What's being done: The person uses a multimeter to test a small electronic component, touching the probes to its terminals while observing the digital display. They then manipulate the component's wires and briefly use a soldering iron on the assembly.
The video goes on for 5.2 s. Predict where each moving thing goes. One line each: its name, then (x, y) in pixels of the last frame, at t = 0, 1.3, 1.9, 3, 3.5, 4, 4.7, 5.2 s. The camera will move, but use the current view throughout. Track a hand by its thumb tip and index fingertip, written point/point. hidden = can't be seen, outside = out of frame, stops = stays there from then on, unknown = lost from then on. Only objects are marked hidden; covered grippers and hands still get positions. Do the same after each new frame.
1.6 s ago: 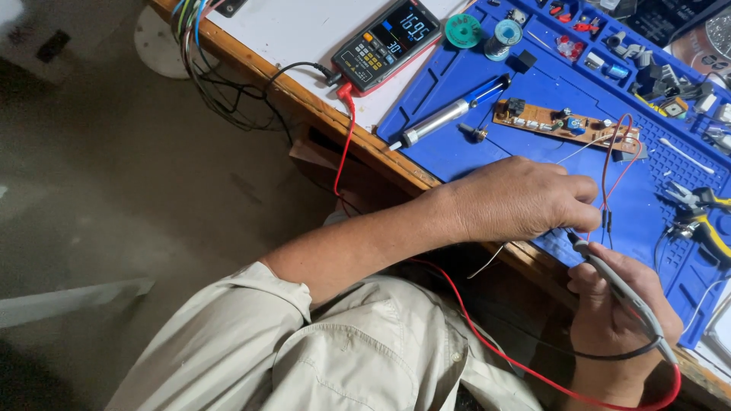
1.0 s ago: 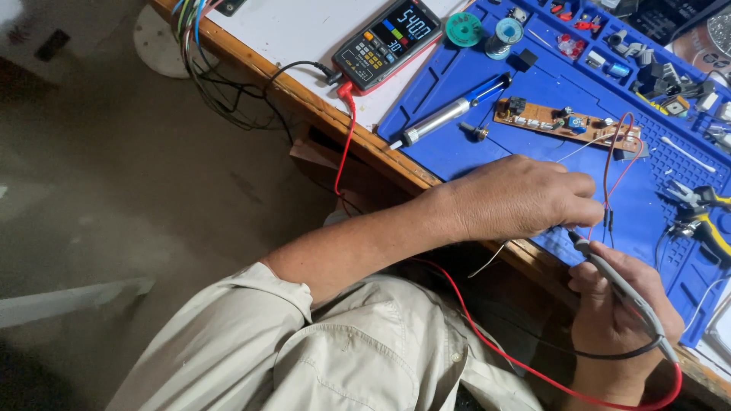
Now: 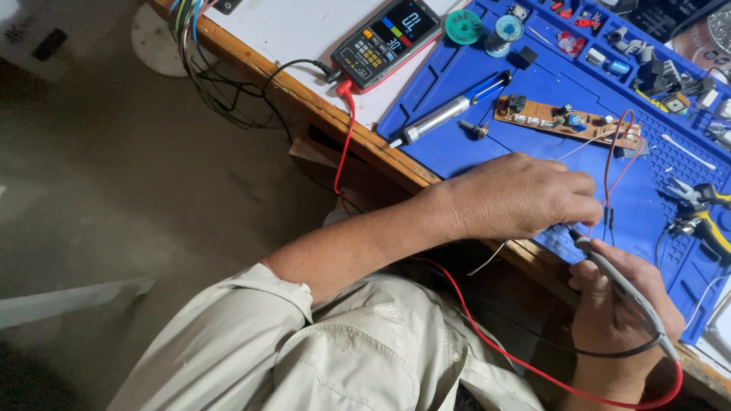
grey multimeter probe with black tip and lead: (616, 281) (606, 287) (599, 293) (659, 399) (668, 407) (630, 377) (599, 368) (606, 371)
grey multimeter probe with red tip and lead: (640, 312) (625, 311) (614, 314) outside outside (631, 394) (603, 385) (610, 390)
small metal potentiometer: hidden (566, 217) (574, 228) hidden (686, 177) stops
small metal potentiometer: (475, 130) (475, 130) (475, 130) (475, 130) (475, 130) (475, 130) (540, 225) (536, 222)
left hand: (568, 220)/(580, 223) (562, 206)/(600, 189) (582, 221)/(573, 223) (690, 183)/(680, 185) unknown
right hand: (596, 260)/(601, 246) (579, 261)/(590, 248) (576, 266)/(587, 251) (638, 381)/(649, 371) (646, 377)/(650, 381) (613, 370)/(612, 355) (580, 351)/(575, 340) (585, 356)/(584, 344)

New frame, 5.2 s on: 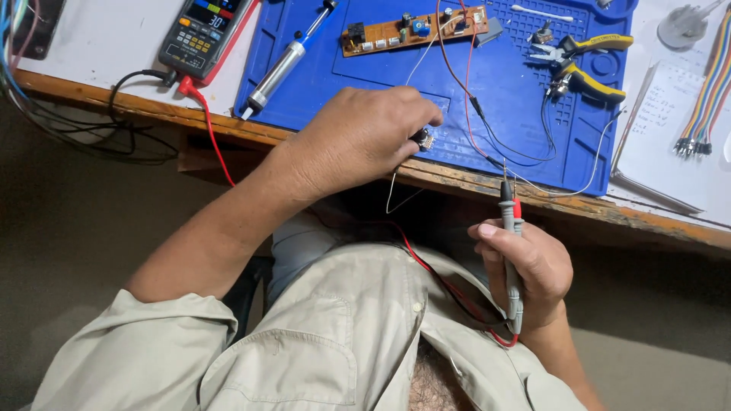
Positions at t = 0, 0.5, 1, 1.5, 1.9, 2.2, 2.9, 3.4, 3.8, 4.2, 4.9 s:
grey multimeter probe with black tip and lead: (509, 249) (503, 244) (498, 243) (493, 242) (493, 242) (488, 244) (438, 272) (386, 148) (382, 141) (382, 145) (390, 164)
grey multimeter probe with red tip and lead: (517, 265) (510, 261) (506, 260) (502, 259) (501, 259) (498, 260) (457, 296) (513, 197) (513, 189) (509, 185) (518, 181)
left hand: (411, 147)/(435, 121) (425, 151)/(435, 109) (430, 144)/(424, 152) (425, 143)/(417, 151) (432, 135)/(414, 153) (440, 139)/(429, 121) (432, 235)/(448, 209) (418, 161)/(415, 133) (417, 148)/(418, 127) (414, 151)/(414, 132) (409, 158)/(404, 144)
right hand: (490, 243)/(485, 232) (485, 242)/(478, 229) (472, 244)/(466, 222) (468, 245)/(460, 221) (469, 243)/(461, 221) (465, 239)/(459, 219) (411, 261)/(427, 239) (468, 183)/(466, 141) (470, 161)/(472, 151) (465, 157)/(466, 150) (470, 147)/(478, 148)

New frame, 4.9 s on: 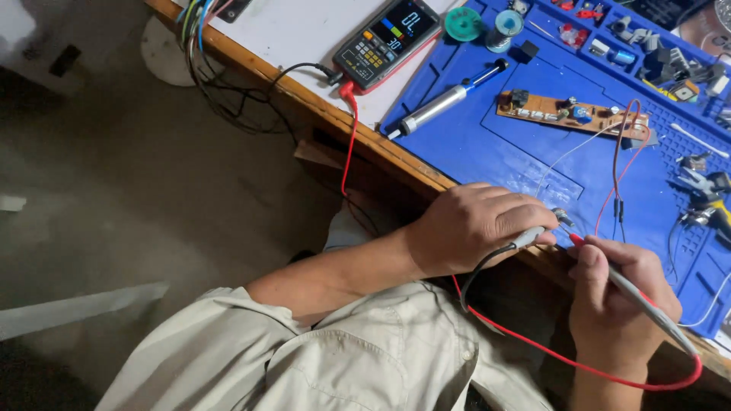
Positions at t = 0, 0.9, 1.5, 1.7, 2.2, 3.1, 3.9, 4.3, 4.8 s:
right hand: (595, 243)/(595, 244) (596, 243)/(593, 247) (596, 244)/(589, 246) (596, 247)/(592, 246) (579, 233)/(590, 222) (573, 227)/(577, 226) stops

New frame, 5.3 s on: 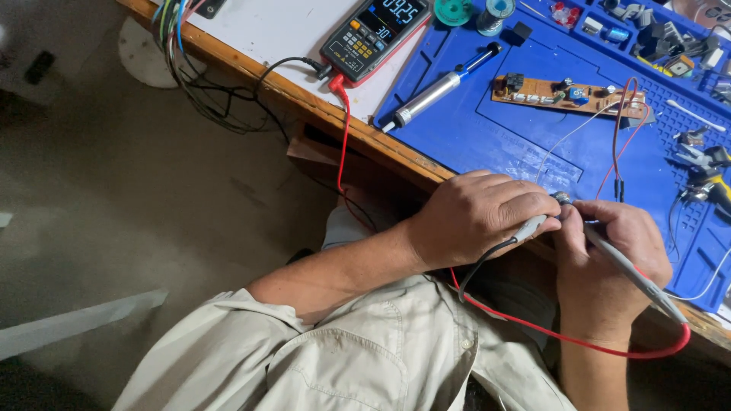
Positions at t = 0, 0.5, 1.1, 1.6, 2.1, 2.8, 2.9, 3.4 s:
small metal potentiometer: (561, 199) (562, 199) (562, 198) (562, 198) (562, 197) (563, 196) (563, 197) (566, 174)
left hand: (558, 223)/(550, 211) (557, 224)/(552, 210) (558, 223)/(552, 209) (559, 222)/(553, 209) (559, 223)/(553, 209) (559, 223)/(552, 209) (559, 222)/(552, 209) (560, 224)/(565, 208)

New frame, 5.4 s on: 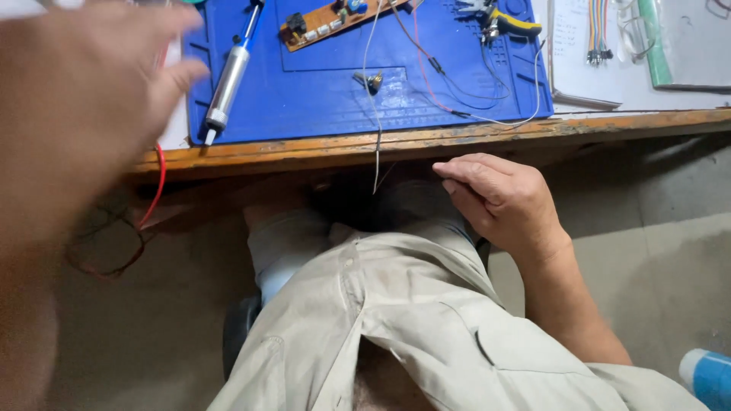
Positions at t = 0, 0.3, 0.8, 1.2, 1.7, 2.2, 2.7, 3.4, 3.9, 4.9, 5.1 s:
small metal potentiometer: (370, 82) (370, 82) (393, 80) (412, 78) (422, 106) (424, 114) (425, 117) (446, 108) (509, 94) (491, 96) (488, 95)
white jumper wire joined to a red wire: (529, 118) (529, 118) (530, 110) (512, 145) (482, 163) (484, 169) (477, 176) (474, 192) (488, 192) (434, 168) (430, 180)
long white jumper wire with black connector: (378, 143) (378, 143) (378, 143) (378, 143) (378, 143) (378, 143) (378, 143) (378, 143) (381, 142) (342, 130) (340, 127)
left hand: (203, 65)/(191, 13) (365, 184)/(362, 160) (371, 91)/(356, 91) (408, 99)/(404, 81) (418, 121)/(408, 107) (419, 126)/(408, 114) (412, 128)/(424, 124) (423, 124)/(437, 119) (427, 203)/(420, 204) (400, 199)/(399, 172) (392, 210)/(396, 205)
right hand: (448, 181)/(438, 168) (544, 89)/(541, 74) (525, 42)/(527, 40) (471, 122)/(463, 117) (424, 113)/(429, 130) (424, 119)/(430, 135) (430, 120)/(426, 129) (440, 132)/(423, 104) (505, 110)/(499, 83) (482, 113)/(476, 93) (481, 112)/(476, 92)

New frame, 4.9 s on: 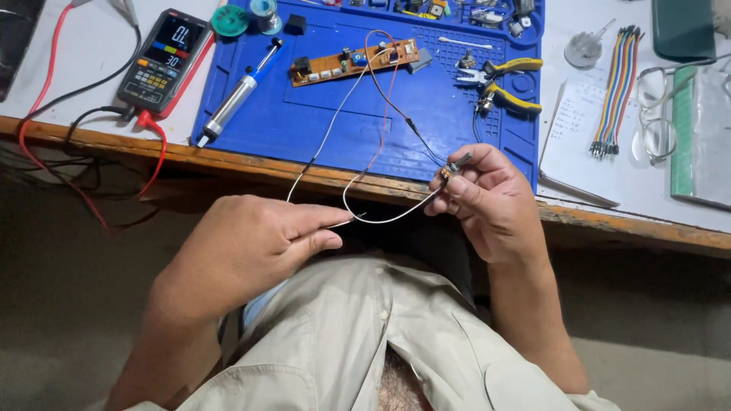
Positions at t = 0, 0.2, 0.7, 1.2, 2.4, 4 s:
small metal potentiometer: (452, 169) (451, 167) (457, 164) (460, 167) (435, 171) (416, 170)
white jumper wire joined to a red wire: (377, 221) (372, 232) (409, 221) hidden hidden (369, 235)
long white jumper wire with black connector: (307, 167) (305, 163) (322, 128) (325, 158) (311, 158) (308, 156)
left hand: (338, 241)/(351, 216) (325, 250)/(337, 246) (436, 170)/(438, 173) (435, 167)/(418, 177) (413, 176)/(398, 183) (409, 189)/(403, 160)
right hand: (452, 182)/(454, 162) (451, 181)/(454, 161) (461, 176)/(456, 161) (468, 175)/(457, 165) (436, 180)/(442, 166) (455, 174)/(456, 152)

